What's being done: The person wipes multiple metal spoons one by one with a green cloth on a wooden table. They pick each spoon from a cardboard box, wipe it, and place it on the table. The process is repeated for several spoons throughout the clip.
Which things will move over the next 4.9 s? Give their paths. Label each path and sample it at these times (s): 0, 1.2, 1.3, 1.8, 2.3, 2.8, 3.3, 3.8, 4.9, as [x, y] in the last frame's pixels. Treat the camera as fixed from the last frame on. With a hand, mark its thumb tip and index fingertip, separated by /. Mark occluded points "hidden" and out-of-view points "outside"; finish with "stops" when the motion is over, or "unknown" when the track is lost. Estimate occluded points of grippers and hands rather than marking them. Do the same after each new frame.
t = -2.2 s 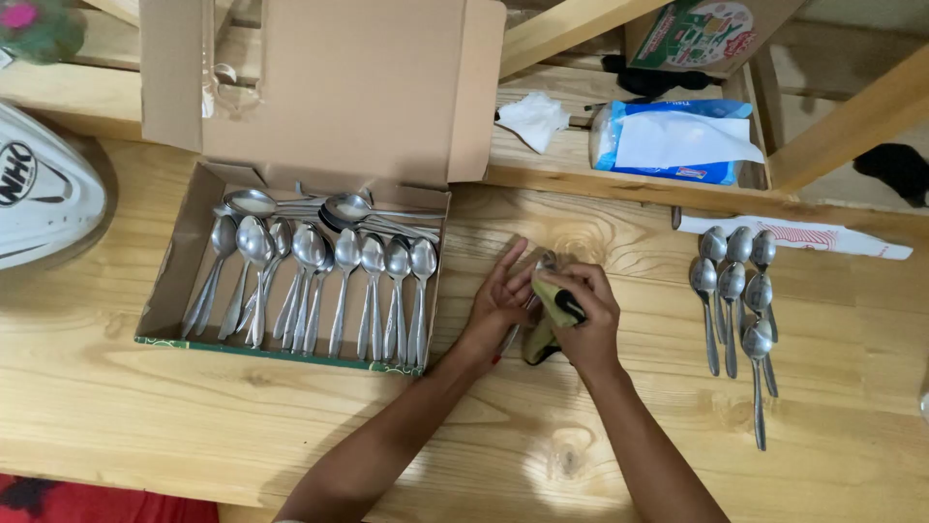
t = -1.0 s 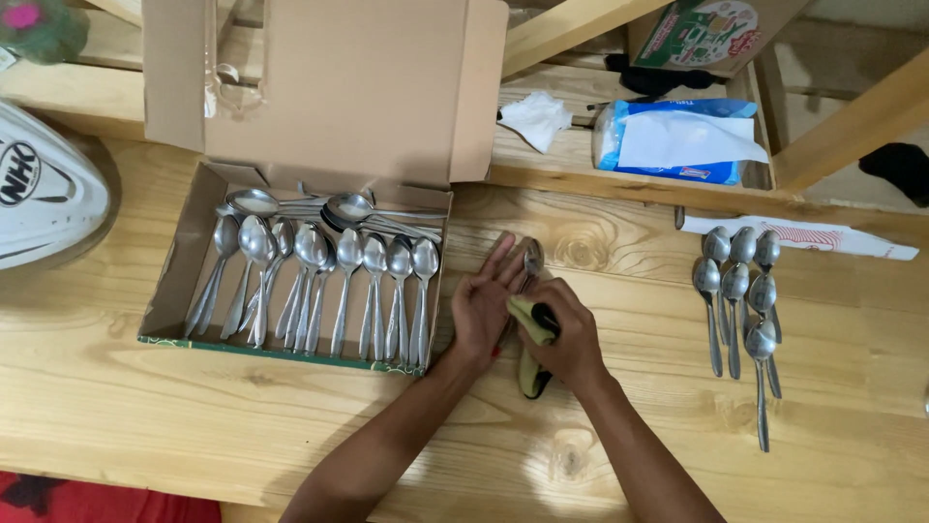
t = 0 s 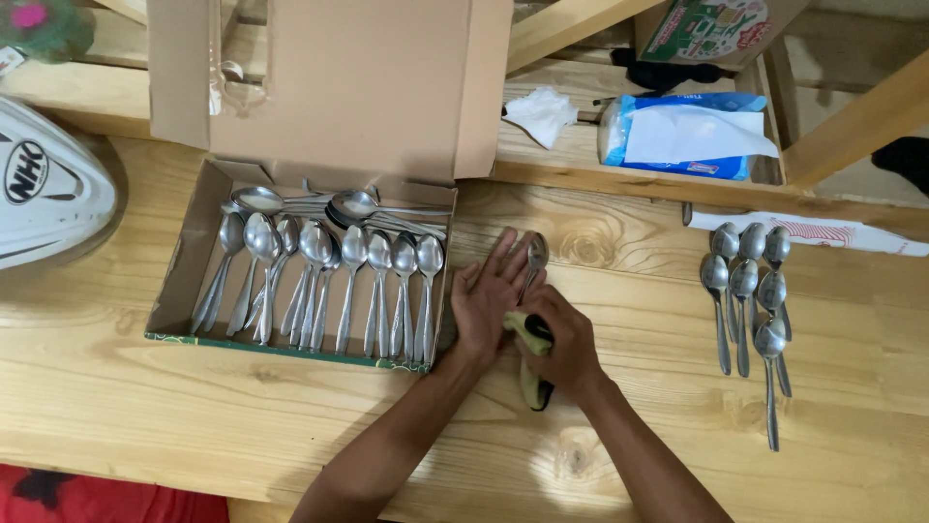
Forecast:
green cloth with black trim: [531, 352] [525, 364] [509, 362] [425, 327] [439, 324] [444, 322] [536, 322] [701, 338] [789, 333]
metal spoon: [528, 283] [504, 320] [482, 318] [376, 274] [360, 283] [374, 286] stops
metal spoon: [718, 304] [718, 304] [718, 304] [718, 304] [718, 304] [718, 304] [718, 304] [718, 304] [684, 302]
left hand: [473, 264]/[510, 228] [511, 280]/[532, 256] [479, 264]/[501, 251] [357, 216]/[370, 209] [332, 230]/[346, 223] [353, 237]/[363, 232] [445, 254]/[458, 245] [622, 305]/[623, 304] [678, 267]/[676, 260]
right hand: [514, 328]/[518, 312] [513, 347]/[507, 324] [492, 342]/[486, 317] [407, 299]/[399, 290] [429, 307]/[413, 292] [430, 304]/[421, 289] [522, 300]/[510, 283] [698, 312]/[694, 293] [794, 303]/[798, 292]

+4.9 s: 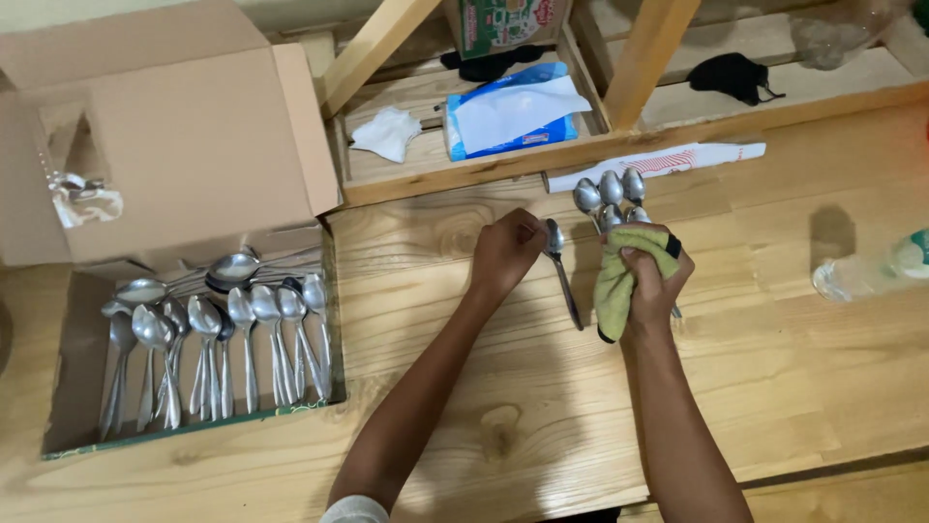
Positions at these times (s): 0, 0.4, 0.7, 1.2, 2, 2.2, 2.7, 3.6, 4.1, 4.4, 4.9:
green cloth with black trim: [624, 273] [514, 287] [468, 292] [440, 290] [442, 304] [449, 299] [450, 291] [447, 291] [434, 299] [440, 293] [432, 300]
metal spoon: [562, 269] [481, 293] [447, 311] [429, 300] [431, 297] [430, 295] [431, 297] [428, 298] [420, 298] [421, 303] [416, 304]
left hand: [541, 239]/[540, 233] [465, 253]/[467, 251] [435, 263]/[439, 257] [430, 309]/[431, 250] [432, 320]/[438, 257] [428, 319]/[441, 256] [433, 318]/[443, 254] [426, 318]/[439, 258] [419, 316]/[432, 255] [420, 316]/[436, 258] [421, 311]/[435, 249]
right hand: [619, 246]/[622, 234] [495, 258]/[501, 244] [450, 271]/[459, 249] [425, 266]/[434, 253] [430, 278]/[435, 271] [440, 275]/[453, 273] [444, 268]/[454, 266] [444, 266]/[452, 265] [425, 273]/[430, 269] [437, 269]/[443, 265] [421, 274]/[429, 270]

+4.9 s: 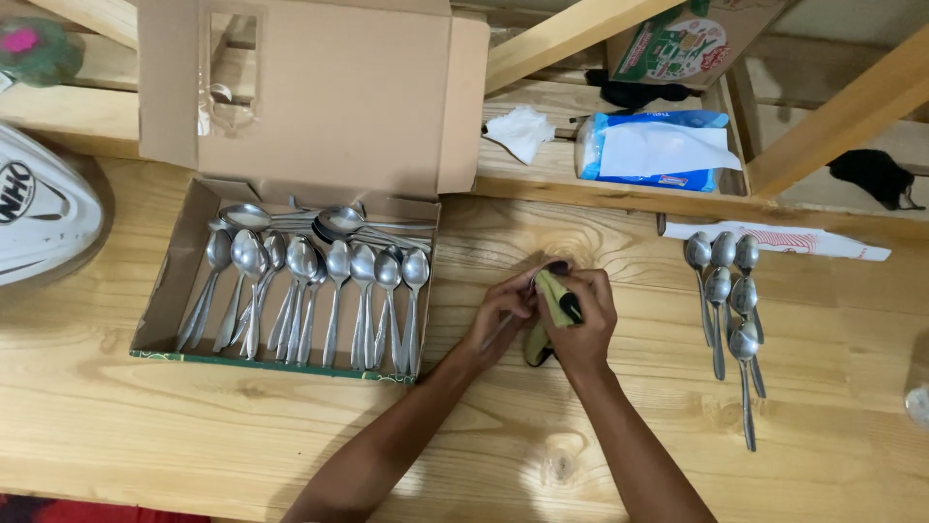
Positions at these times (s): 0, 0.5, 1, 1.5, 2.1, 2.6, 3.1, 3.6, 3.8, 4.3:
green cloth with black trim: [549, 311] [511, 358] [505, 362] [535, 327] [560, 315] [574, 304] [553, 309] [521, 341] [523, 330] [515, 351]
metal spoon: [517, 308] [518, 288] [519, 287] [526, 292] [526, 309] [537, 307] [526, 301] [518, 286] stops
left hand: [531, 318]/[555, 259] [489, 253]/[538, 248] [490, 257]/[536, 250] [511, 259]/[544, 251] [535, 300]/[546, 254] [541, 317]/[554, 269] [529, 313]/[547, 261] [490, 262]/[530, 247] [485, 260]/[531, 250] [473, 258]/[530, 249]
right hand: [543, 282]/[554, 281] [489, 334]/[498, 327] [480, 347]/[488, 340] [526, 297]/[537, 290] [560, 284]/[561, 272] [571, 278]/[584, 267] [546, 289]/[560, 279] [506, 315]/[510, 303] [514, 303]/[520, 295] [499, 323]/[502, 316]

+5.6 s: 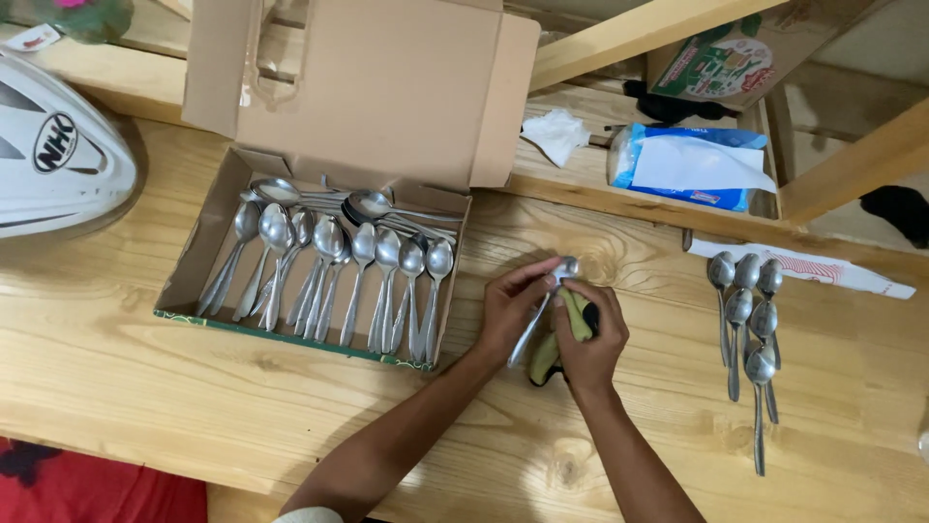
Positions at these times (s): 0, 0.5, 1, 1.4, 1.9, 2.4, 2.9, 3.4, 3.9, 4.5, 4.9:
green cloth with black trim: [562, 330] [575, 316] [586, 321] [574, 332] [553, 324] [489, 267] [502, 258] [503, 255] [507, 256] [624, 296] [730, 329]
metal spoon: [541, 307] [540, 319] [546, 308] [505, 278] [377, 262] [351, 275] [357, 283] stops
left hand: [558, 277]/[557, 256] [569, 289]/[566, 267] [551, 286]/[562, 247] [499, 244]/[521, 209] [358, 214]/[381, 203] [333, 217]/[352, 208] [342, 232]/[355, 226] [341, 234]/[351, 228] [357, 215]/[367, 211] [552, 279]/[561, 267] [642, 327]/[653, 320]
right hand: [562, 298]/[566, 280] [575, 287]/[590, 281] [590, 290]/[608, 285] [579, 299]/[597, 295] [552, 288]/[567, 285] [478, 224]/[494, 216] [495, 216]/[513, 206] [494, 214]/[512, 205] [495, 214]/[511, 203] [614, 251]/[625, 236] [729, 284]/[740, 270]

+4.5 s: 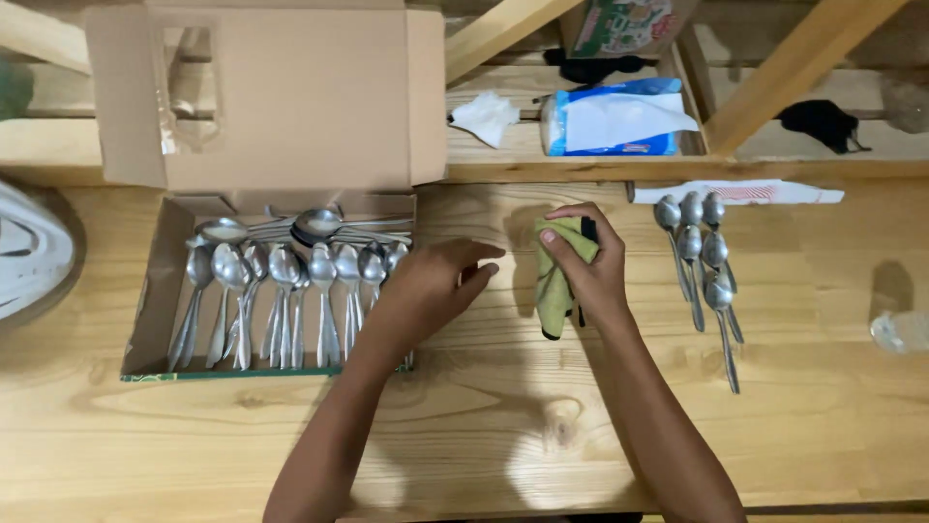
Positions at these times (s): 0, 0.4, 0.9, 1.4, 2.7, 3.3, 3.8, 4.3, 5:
green cloth with black trim: [560, 270] [666, 279] [840, 292] [871, 302] [542, 285] [539, 290] [521, 296] [473, 355] [498, 319]
metal spoon: [724, 325] [724, 325] [724, 325] [716, 336] [511, 299] [514, 295] [503, 297] [494, 287] [498, 292]
left hand: [487, 271]/[497, 256] [589, 296]/[599, 286] [715, 285]/[713, 279] [726, 285]/[714, 282] [524, 308]/[522, 246] [514, 314]/[530, 248] [501, 296]/[525, 246] [458, 265]/[505, 241] [477, 264]/[509, 242]
right hand: [542, 230]/[549, 213] [655, 237]/[663, 222] [868, 249]/[876, 240] [904, 262]/[911, 255] [535, 252]/[551, 243] [536, 261]/[548, 253] [511, 272]/[521, 264] [444, 346]/[448, 325] [484, 290]/[492, 285]

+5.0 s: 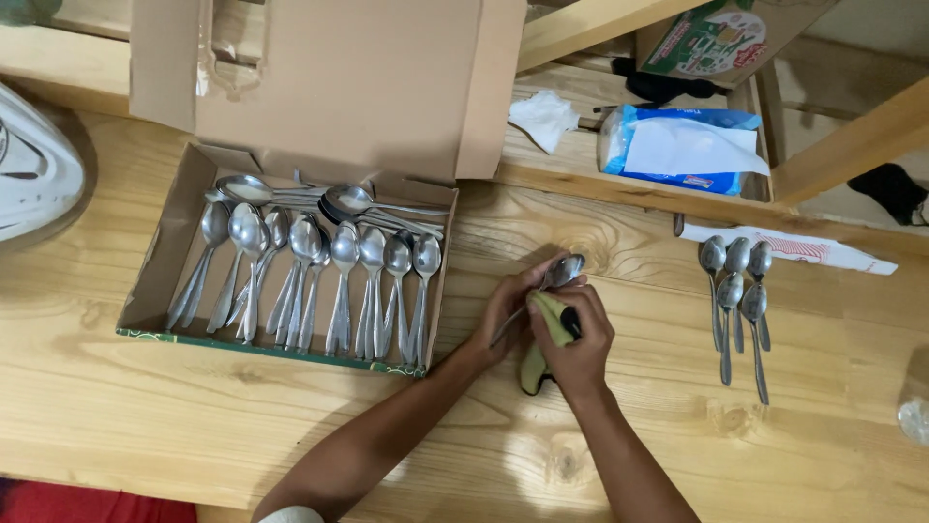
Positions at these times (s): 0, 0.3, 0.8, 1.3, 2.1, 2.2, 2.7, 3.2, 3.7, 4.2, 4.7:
green cloth with black trim: [546, 334] [575, 313] [571, 312] [565, 316] [577, 325] [578, 325] [598, 311] [596, 305] [593, 303] [590, 307] [573, 314]
metal spoon: [534, 298] [540, 309] [535, 323] [536, 318] [544, 324] [544, 325] [552, 318] [550, 314] [553, 311] [554, 310] [541, 309]
left hand: [530, 269]/[564, 252] [544, 319]/[574, 263] [547, 320]/[568, 268] [544, 320]/[568, 267] [559, 329]/[580, 276] [560, 328]/[579, 274] [562, 321]/[562, 271] [557, 320]/[564, 270] [558, 322]/[567, 275] [557, 321]/[567, 272] [549, 313]/[556, 261]
right hand: [535, 301]/[546, 298] [579, 280]/[595, 281] [571, 283]/[585, 281] [559, 287]/[577, 288] [584, 288]/[586, 281] [583, 293]/[585, 281] [602, 283]/[618, 270] [597, 279]/[604, 262] [585, 286]/[599, 264] [589, 284]/[598, 261] [565, 294]/[576, 271]

